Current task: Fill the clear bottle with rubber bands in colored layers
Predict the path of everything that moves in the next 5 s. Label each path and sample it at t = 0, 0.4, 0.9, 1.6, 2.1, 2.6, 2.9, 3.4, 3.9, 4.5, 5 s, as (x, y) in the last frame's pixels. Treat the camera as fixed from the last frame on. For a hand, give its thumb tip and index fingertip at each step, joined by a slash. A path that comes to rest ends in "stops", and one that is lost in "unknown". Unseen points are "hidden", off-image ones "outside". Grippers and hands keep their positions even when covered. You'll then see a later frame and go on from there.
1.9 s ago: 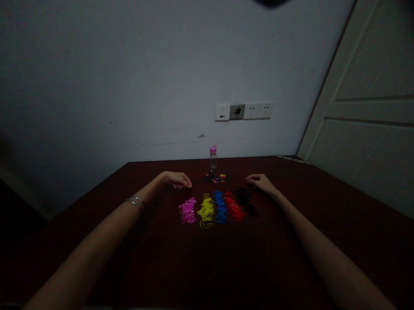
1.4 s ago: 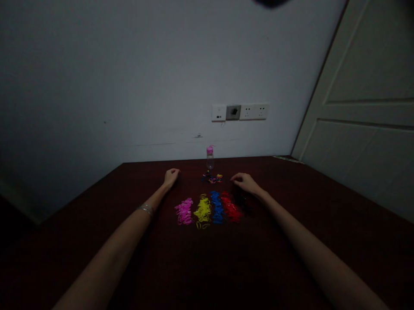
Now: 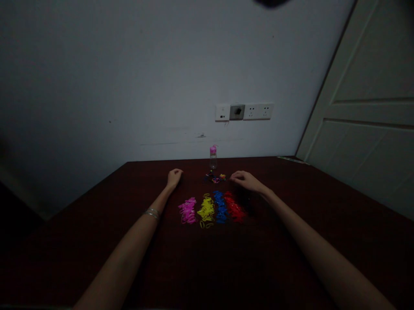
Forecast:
red rubber band: (230, 180) (230, 192) hidden hidden hidden hidden hidden hidden hidden hidden hidden
blue rubber band: hidden hidden hidden (205, 177) (216, 191) hidden hidden hidden hidden hidden hidden
left hand: (181, 172)/(183, 173) (181, 173)/(183, 173) (188, 175)/(189, 175) (203, 179)/(203, 180) (215, 191)/(215, 193) (212, 179)/(209, 182) (195, 169)/(196, 176) stops
right hand: (233, 179)/(230, 182) (233, 188)/(232, 192) (243, 179)/(241, 180) (243, 181)/(241, 182) (244, 181)/(241, 182) (244, 181)/(241, 182) (244, 182)/(241, 182) (227, 181)/(227, 179) (225, 179)/(226, 179) (227, 175)/(227, 176) (228, 177)/(228, 179)

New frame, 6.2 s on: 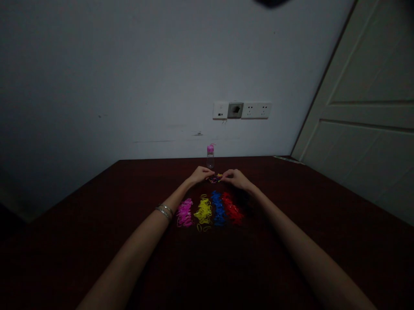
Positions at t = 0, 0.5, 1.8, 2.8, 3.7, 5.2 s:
yellow rubber band: (219, 180) (206, 194) hidden hidden hidden hidden
left hand: (216, 173)/(213, 178) (211, 171)/(210, 175) (206, 171)/(205, 175) (196, 170)/(196, 174) (214, 177)/(215, 178) (204, 175)/(205, 176)
right hand: (222, 179)/(222, 181) (208, 194)/(208, 194) (223, 181)/(220, 179) (216, 184)/(215, 186) (218, 174)/(218, 176) (235, 186)/(232, 186)

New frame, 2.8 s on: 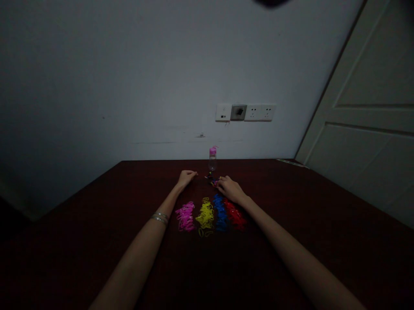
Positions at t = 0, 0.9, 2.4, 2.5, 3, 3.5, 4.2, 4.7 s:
black rubber band: hidden hidden hidden hidden hidden (216, 189) (242, 194) hidden
left hand: (198, 172)/(198, 176) (216, 180)/(216, 180) (206, 177)/(206, 178) (208, 178)/(208, 180) (217, 189)/(215, 188) (215, 189)/(215, 189) (240, 192)/(241, 193) (211, 175)/(211, 179)
right hand: (218, 187)/(217, 188) (220, 177)/(220, 179) (237, 189)/(234, 189) (237, 185)/(236, 185) (245, 179)/(244, 181) stops

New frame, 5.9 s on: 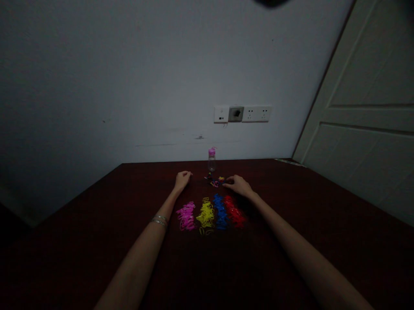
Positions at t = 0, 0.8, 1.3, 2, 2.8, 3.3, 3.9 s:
blue rubber band: hidden (222, 184) (225, 184) (219, 195) hidden hidden hidden
left hand: (190, 173)/(193, 176) (190, 172)/(192, 175) (189, 171)/(192, 175) (189, 171)/(192, 175) (199, 178)/(200, 179) (207, 185)/(209, 184) (205, 184)/(206, 185)
right hand: (223, 185)/(225, 182) (222, 184)/(224, 182) (227, 184)/(226, 183) (219, 193)/(219, 194) (237, 184)/(236, 185) (244, 184)/(243, 185) (244, 184)/(243, 185)

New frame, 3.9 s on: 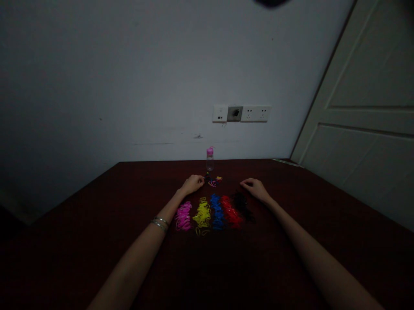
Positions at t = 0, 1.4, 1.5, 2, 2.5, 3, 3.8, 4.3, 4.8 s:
left hand: (203, 183)/(204, 184) (196, 169)/(196, 171) (190, 170)/(190, 172) (184, 171)/(185, 174) stops
right hand: (242, 184)/(240, 185) (241, 183)/(239, 184) (241, 183)/(239, 185) (236, 183)/(233, 182) (225, 179)/(222, 177) (223, 179)/(222, 179) (223, 178)/(223, 179) (225, 175)/(224, 176) (222, 178)/(222, 179)

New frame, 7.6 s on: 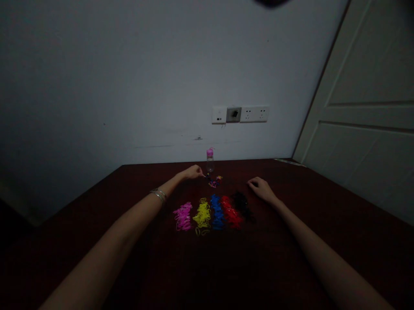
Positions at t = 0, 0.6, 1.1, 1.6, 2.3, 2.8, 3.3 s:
pink rubber band: (205, 177) (188, 202) hidden hidden hidden hidden hidden
left hand: (204, 177)/(202, 178) (185, 203)/(184, 201) (184, 181)/(185, 181) (172, 174)/(175, 177) (175, 175)/(177, 178) stops
right hand: (249, 183)/(247, 184) (250, 183)/(248, 184) (250, 183)/(248, 185) (250, 183)/(247, 185) (248, 183)/(244, 181) (224, 183)/(219, 176) (224, 180)/(219, 172)

